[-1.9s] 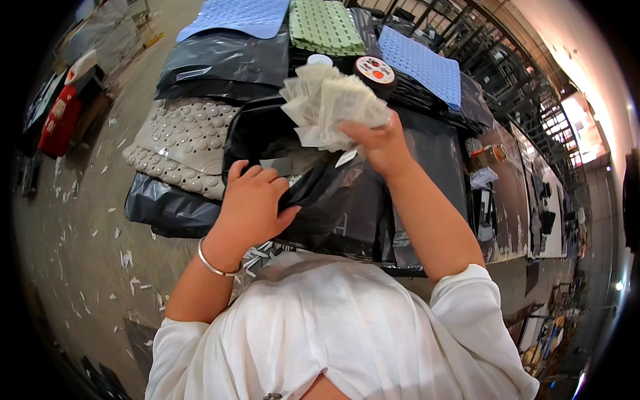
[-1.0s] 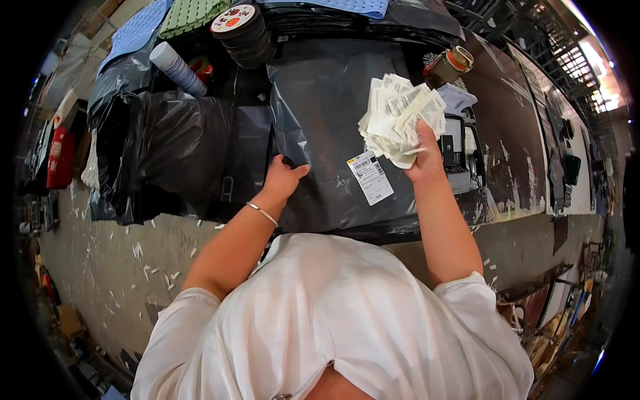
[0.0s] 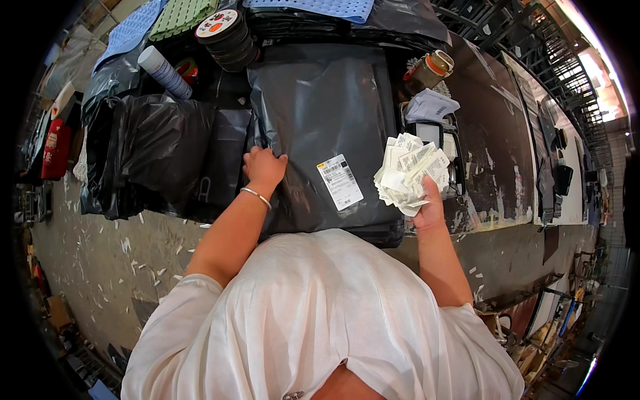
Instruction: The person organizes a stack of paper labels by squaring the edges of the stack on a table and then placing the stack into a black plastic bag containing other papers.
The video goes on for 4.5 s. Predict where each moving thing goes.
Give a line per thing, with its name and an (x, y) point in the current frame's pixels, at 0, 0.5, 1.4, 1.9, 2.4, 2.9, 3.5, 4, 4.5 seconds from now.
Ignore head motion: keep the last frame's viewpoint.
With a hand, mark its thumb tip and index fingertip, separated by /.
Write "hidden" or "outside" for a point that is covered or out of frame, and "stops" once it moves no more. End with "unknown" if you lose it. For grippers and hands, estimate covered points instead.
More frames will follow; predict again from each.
stack of paper labels: (410, 172) (397, 159) (341, 166) (341, 165) (340, 163) (337, 164) (337, 162) (336, 167) (338, 174)
dark gray mailer bag with shipping label: (322, 138) (249, 137) (255, 131) stops
left hand: (284, 156)/(270, 158) (199, 125)/(189, 112) (333, 183)/(337, 147) (325, 183)/(328, 148) (327, 183)/(327, 142) (329, 192)/(331, 146) (330, 194)/(326, 139) (331, 188)/(327, 139) (328, 190)/(330, 152)
right hand: (426, 177)/(415, 163) (407, 164)/(404, 148) (352, 186)/(351, 147) (349, 182)/(356, 145) (343, 182)/(360, 142) (357, 164)/(351, 141) (359, 145)/(345, 135) (355, 189)/(357, 161) (366, 137)/(364, 133)

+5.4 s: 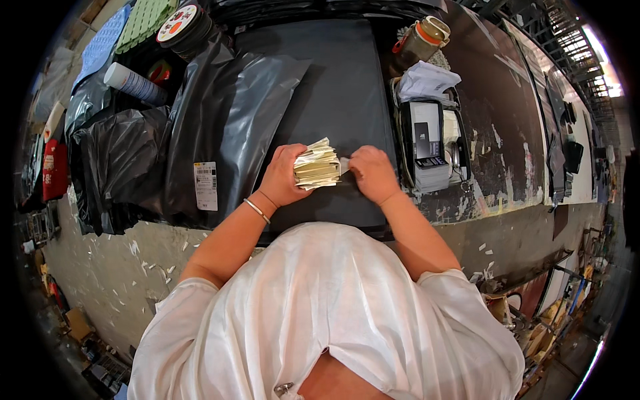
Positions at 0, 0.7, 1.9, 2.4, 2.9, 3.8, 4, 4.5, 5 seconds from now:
left hand: (313, 182)/(307, 150) (312, 187)/(311, 147) (314, 186)/(312, 144) (317, 187)/(306, 137) (315, 184)/(314, 148) (318, 185)/(313, 145) (316, 187)/(313, 152) stops
right hand: (354, 168)/(351, 163) (321, 144)/(315, 141) (327, 141)/(316, 127) (340, 134)/(335, 129) (338, 152)/(336, 140) (371, 126)/(369, 122) (330, 136)/(328, 131) (329, 126)/(319, 125) (334, 137)/(329, 134)

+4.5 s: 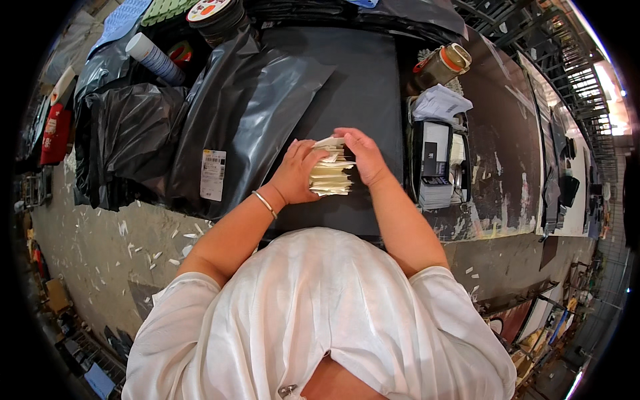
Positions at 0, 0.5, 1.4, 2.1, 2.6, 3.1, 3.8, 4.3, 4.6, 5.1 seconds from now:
left hand: (321, 190)/(327, 154) (319, 192)/(329, 157) (320, 190)/(328, 153) (319, 191)/(325, 157) (318, 191)/(325, 158) (319, 192)/(324, 151) (314, 188)/(314, 144) (316, 190)/(313, 138) (318, 191)/(319, 140) (317, 188)/(319, 145)
right hand: (343, 134)/(333, 131) (345, 144)/(341, 141) (320, 159)/(320, 125) (351, 137)/(349, 134) (339, 150)/(332, 135) (324, 148)/(321, 145) (318, 147)/(317, 147) (328, 160)/(325, 153) (337, 145)/(334, 143) (322, 143)/(322, 143)

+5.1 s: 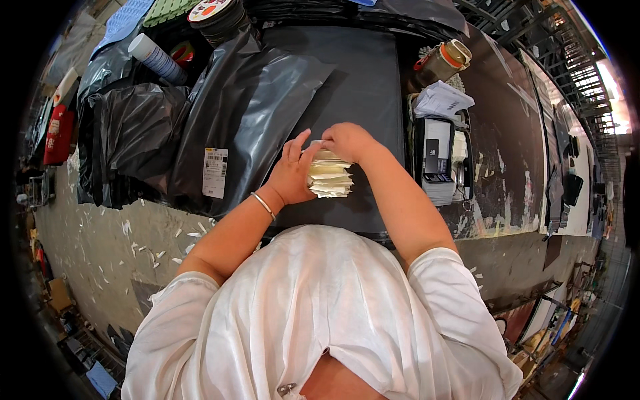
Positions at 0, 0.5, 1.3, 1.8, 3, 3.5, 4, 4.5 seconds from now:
stack of paper labels: (330, 173) (329, 172) (330, 170) (326, 170) (327, 169) (322, 167) (319, 167) (317, 169)
left hand: (320, 185)/(321, 142) (320, 189)/(323, 140) (318, 188)/(321, 135) (315, 189)/(325, 139) (318, 187)/(320, 137) (318, 187)/(320, 139) (314, 187)/(320, 141) (307, 187)/(317, 142)
right hand: (324, 141)/(324, 140) (343, 161)/(340, 155) (335, 146)/(327, 139) (328, 154)/(336, 126) (356, 175)/(355, 153) (330, 198)/(346, 160) (332, 200)/(320, 167) (339, 200)/(312, 173)

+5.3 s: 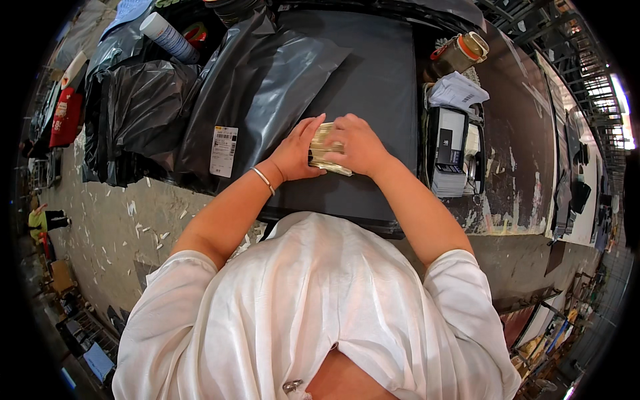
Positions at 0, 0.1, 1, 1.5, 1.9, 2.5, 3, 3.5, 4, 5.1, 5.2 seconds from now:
stack of paper labels: (325, 151) (323, 152) (334, 151) stops
left hand: (321, 170)/(324, 115) (322, 170)/(322, 113) (323, 170)/(326, 127) (325, 167)/(331, 116) (321, 170)/(326, 122) (329, 171)/(330, 127) (328, 179)/(329, 122) (327, 179)/(328, 121) (325, 174)/(329, 124) stops
right hand: (332, 154)/(331, 146) (327, 152)/(326, 147) (336, 105)/(342, 102) (330, 122)/(331, 126) (337, 126)/(334, 125) (362, 150)/(359, 125) (361, 145)/(359, 122) (338, 177)/(350, 132) (333, 187)/(342, 139) (340, 172)/(349, 133) (339, 180)/(341, 152)

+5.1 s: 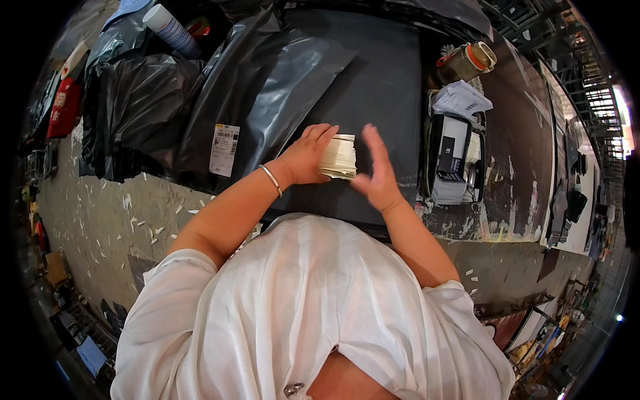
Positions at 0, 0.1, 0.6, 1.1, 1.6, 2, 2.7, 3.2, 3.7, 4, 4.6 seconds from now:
right hand: (342, 176)/(352, 137) (340, 184)/(344, 155) (353, 174)/(353, 169) (350, 172)/(348, 164) (345, 179)/(345, 168) (340, 171)/(342, 163) (362, 136)/(360, 134) (377, 156)/(379, 134) (359, 179)/(375, 151) (341, 182)/(365, 149) (358, 179)/(358, 175)

